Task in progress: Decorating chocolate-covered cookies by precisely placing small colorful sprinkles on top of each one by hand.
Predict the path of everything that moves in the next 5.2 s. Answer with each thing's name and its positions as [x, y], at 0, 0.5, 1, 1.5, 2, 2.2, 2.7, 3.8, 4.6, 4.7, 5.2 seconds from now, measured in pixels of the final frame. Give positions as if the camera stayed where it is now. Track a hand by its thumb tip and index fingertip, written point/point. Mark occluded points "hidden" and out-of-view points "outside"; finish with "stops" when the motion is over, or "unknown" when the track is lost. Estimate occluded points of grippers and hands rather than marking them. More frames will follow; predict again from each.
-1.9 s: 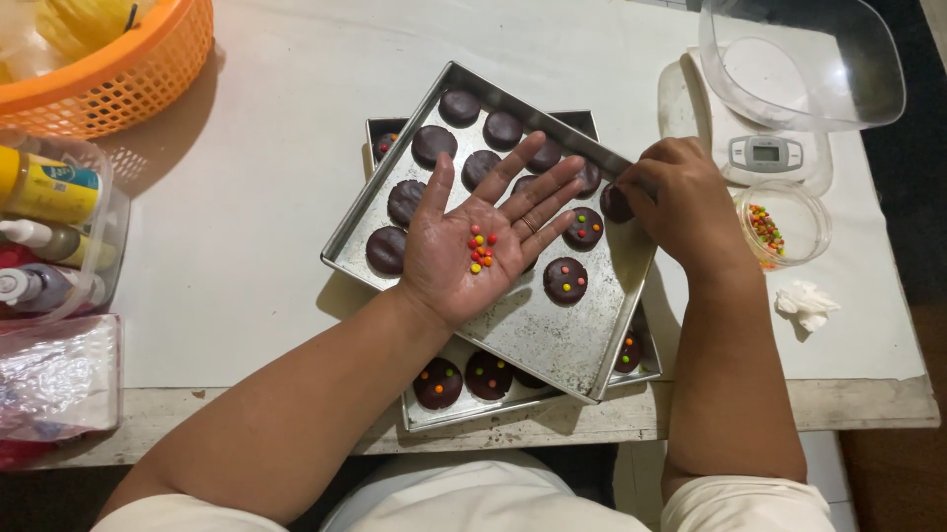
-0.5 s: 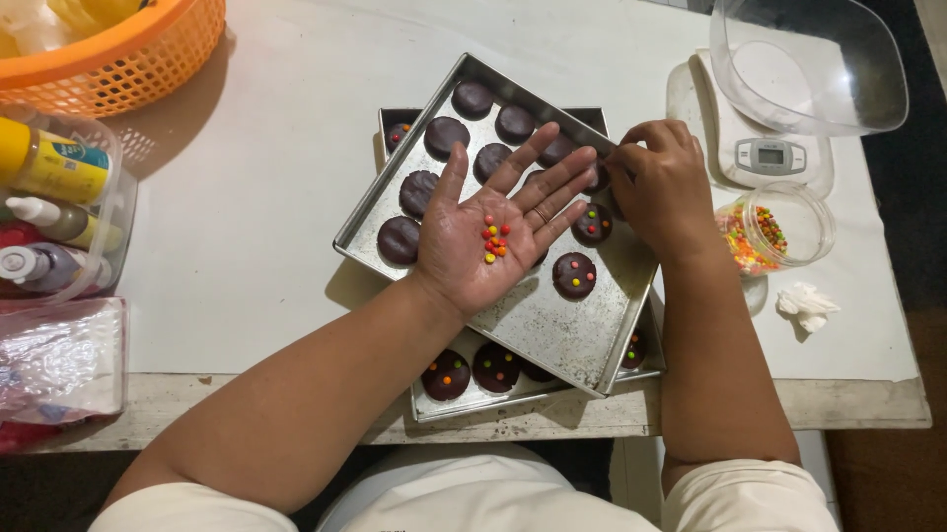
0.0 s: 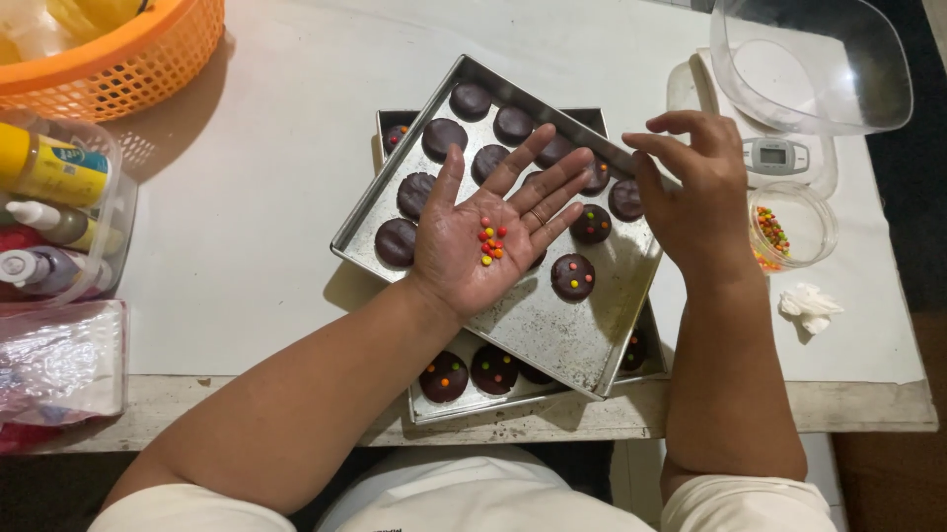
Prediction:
left hand: [454, 138]/[550, 132] [457, 140]/[556, 131] [464, 142]/[561, 136] [469, 144]/[562, 141] [473, 144]/[569, 142] [466, 143]/[557, 140] [464, 143]/[554, 140] [465, 144]/[553, 140] [468, 143]/[557, 140] [464, 142]/[558, 140] [484, 148]/[575, 153]
right hand: [640, 145]/[629, 139] [540, 230]/[510, 230] [523, 225]/[509, 224] [510, 235]/[504, 223] [512, 234]/[516, 221] [631, 157]/[638, 153] [605, 176]/[608, 172] [617, 175]/[606, 169] [550, 211]/[531, 213] [528, 218]/[516, 216] [533, 224]/[501, 222]

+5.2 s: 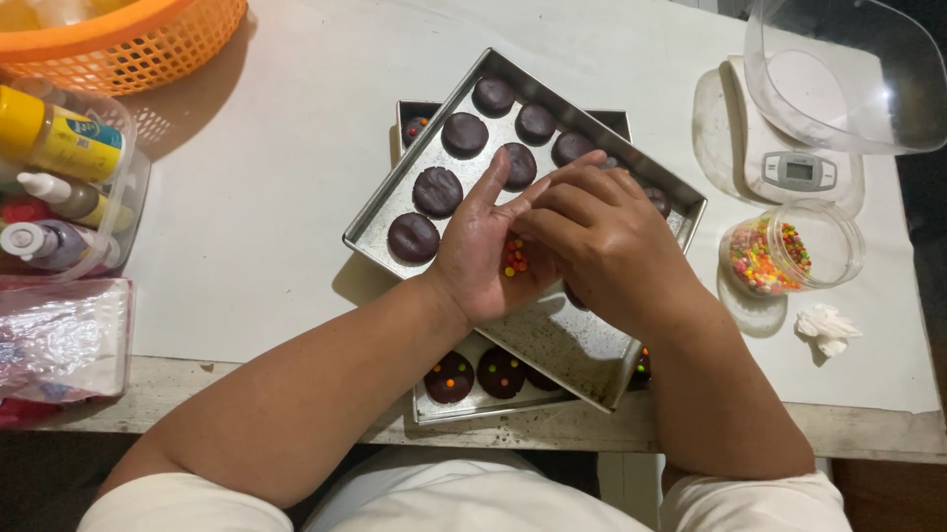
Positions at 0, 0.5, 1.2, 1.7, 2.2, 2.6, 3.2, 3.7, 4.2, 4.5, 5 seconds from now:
left hand: [509, 146]/[603, 157] [487, 139]/[577, 140] [479, 140]/[570, 138] [481, 138]/[572, 136] [483, 139]/[578, 136] [485, 136]/[589, 137] [489, 142]/[593, 148] [495, 141]/[595, 148] [498, 143]/[595, 149] [485, 139]/[580, 139] [482, 138]/[577, 139]
right hand: [555, 228]/[522, 224] [651, 123]/[655, 123] [615, 157]/[619, 165] [613, 165]/[618, 159] [647, 125]/[651, 128] [562, 232]/[533, 225] [516, 246]/[503, 232] [517, 234]/[506, 234] [515, 237]/[514, 236] [678, 154]/[687, 153] [664, 180]/[672, 180]

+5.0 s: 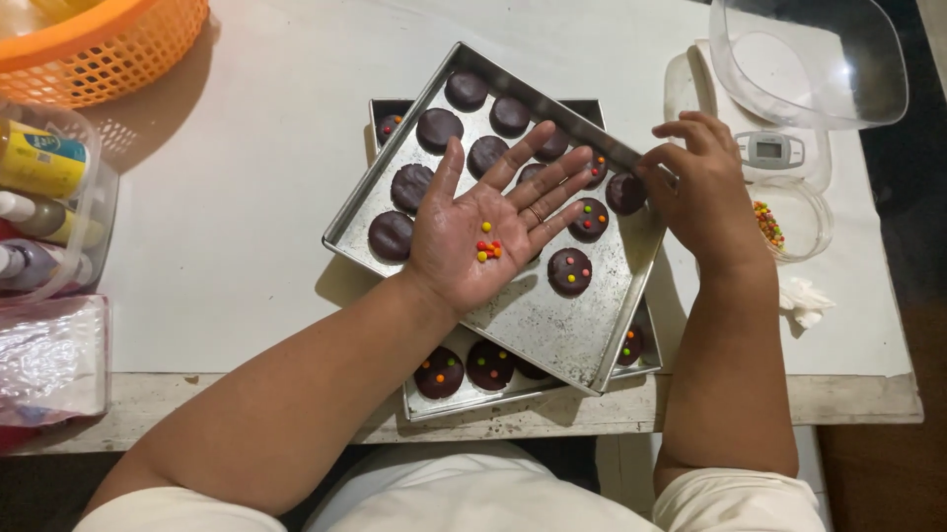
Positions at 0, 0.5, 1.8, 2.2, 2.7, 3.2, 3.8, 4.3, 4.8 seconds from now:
handful of colorful sprinkles: [488, 247] [483, 243] [461, 218] [462, 220] [475, 231] [480, 237] [483, 242] [465, 226] [465, 227]
yellow sprinkle: [487, 226] [480, 222] [455, 197] [457, 199] [471, 211] [481, 217] [484, 218] [459, 202] [460, 205]
left hand: [457, 133]/[551, 130] [443, 137]/[530, 123] [407, 109]/[500, 88] [409, 109]/[504, 89] [427, 117]/[534, 107] [448, 121]/[553, 123] [460, 125]/[558, 131] [412, 116]/[506, 95] [417, 116]/[509, 97]
right hand: [640, 167]/[647, 166] [626, 164]/[631, 165] [563, 177]/[546, 168] [564, 154]/[554, 143] [512, 226]/[500, 222] [494, 233]/[493, 229] [497, 237]/[496, 235] [584, 159]/[588, 159] [563, 181]/[571, 184]

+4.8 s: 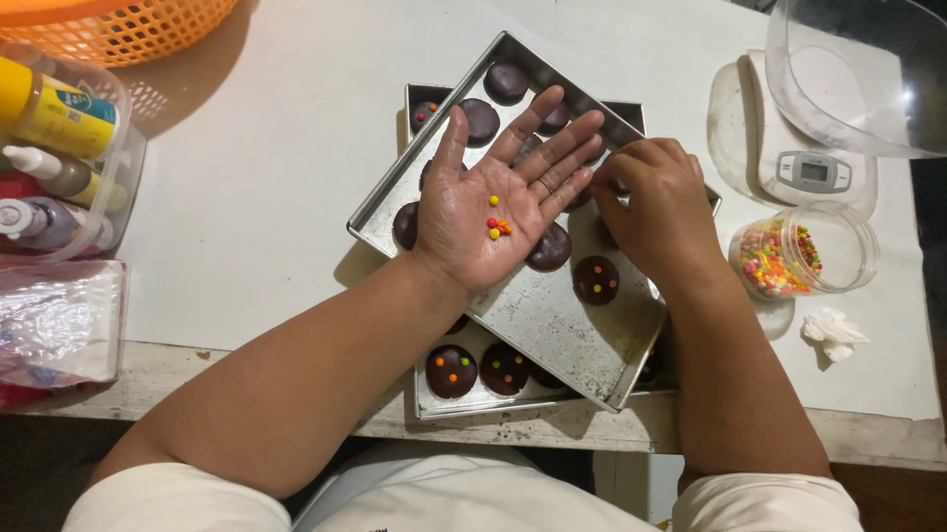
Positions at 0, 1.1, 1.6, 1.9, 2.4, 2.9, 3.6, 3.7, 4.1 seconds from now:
orange sprinkle: hidden hidden hidden [520, 232] [512, 214] [512, 217] [518, 223] [520, 227] hidden
yellow sprinkle: [494, 201] [502, 206] [511, 213] [507, 210] [491, 198] [491, 198] [499, 203] [504, 206] [513, 212]
left hand: [459, 104]/[558, 92] [470, 107]/[576, 105] [493, 116]/[596, 126] [487, 109]/[588, 117] [452, 102]/[551, 87] [456, 102]/[558, 91] [473, 105]/[570, 102] [477, 107]/[581, 106] [489, 109]/[596, 117]
right hand: [598, 185]/[606, 189] [531, 247]/[524, 238] [519, 244]/[522, 236] [534, 232]/[551, 220] [580, 190]/[583, 179] [579, 187]/[584, 170] [631, 146]/[633, 143] [604, 170]/[602, 172] [546, 231]/[530, 227]

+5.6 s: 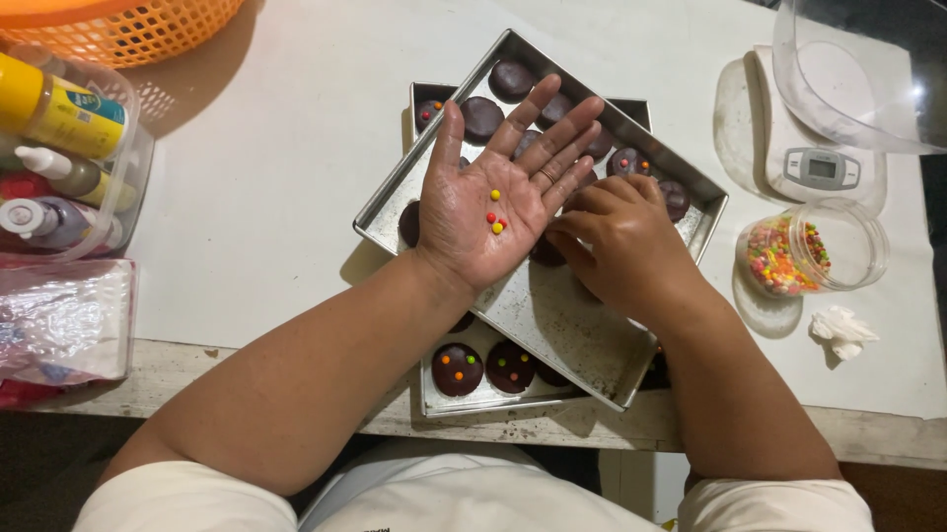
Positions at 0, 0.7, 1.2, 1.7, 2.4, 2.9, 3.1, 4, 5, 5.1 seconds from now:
handful of colorful sprinkles: [494, 216] [495, 217] [511, 232] [519, 256] [494, 218] [498, 218] [500, 219] [505, 225] [496, 223] [495, 221]
yellow sprinkle: [496, 194] [497, 195] [518, 210] hidden hidden hidden hidden [567, 242] stops
red sprinkle: hidden hidden hidden hidden [501, 215] [504, 205] [506, 205] [516, 214] [607, 197] [582, 233]
left hand: [454, 100]/[553, 83] [456, 102]/[555, 83] [495, 109]/[601, 118] [530, 126]/[632, 156] [450, 99]/[542, 85] [459, 100]/[556, 87] [462, 102]/[559, 88] [477, 104]/[577, 100] [460, 102]/[556, 88] [455, 100]/[549, 86]
right hand: [552, 234]/[554, 233] [555, 234]/[557, 234] [580, 207]/[576, 191] [543, 236]/[543, 224] [616, 190]/[617, 196] [575, 230]/[591, 243] [579, 237]/[577, 248] [598, 188]/[595, 184] [608, 197]/[613, 197] [590, 235]/[585, 232]

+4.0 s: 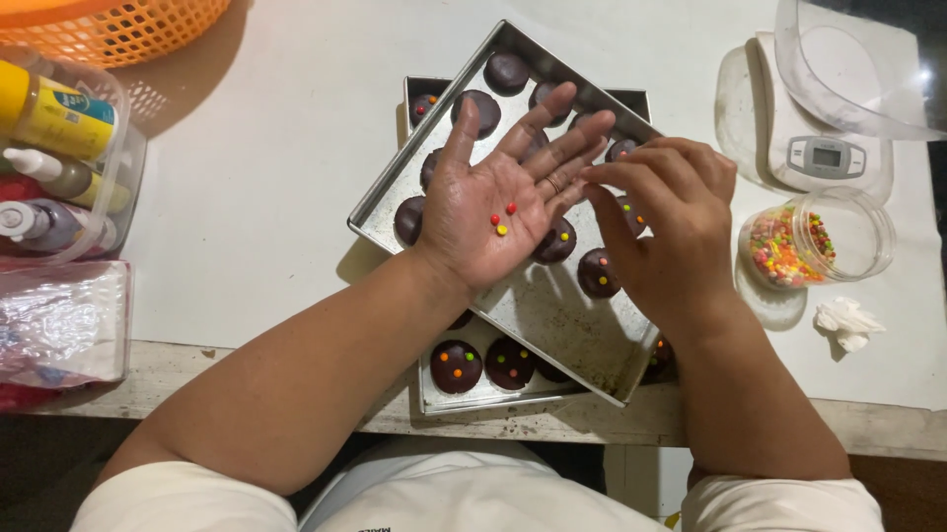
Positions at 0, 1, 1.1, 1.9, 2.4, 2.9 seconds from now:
handful of colorful sprinkles: [502, 220] [492, 218] [491, 216] [493, 219] [492, 215] [445, 167]
red sprinkle: [511, 208] [603, 189] [579, 227] [560, 241] [549, 251] [549, 251]
left hand: [470, 97]/[572, 90] [452, 95]/[550, 78] [447, 93]/[543, 77] [453, 95]/[551, 81] [451, 91]/[548, 70] [391, 34]/[494, 7]
right hand: [595, 180]/[591, 177] [605, 189]/[610, 189] [588, 229]/[583, 225] [557, 250]/[561, 241] [844, 104]/[854, 96] [718, 112]/[708, 114]

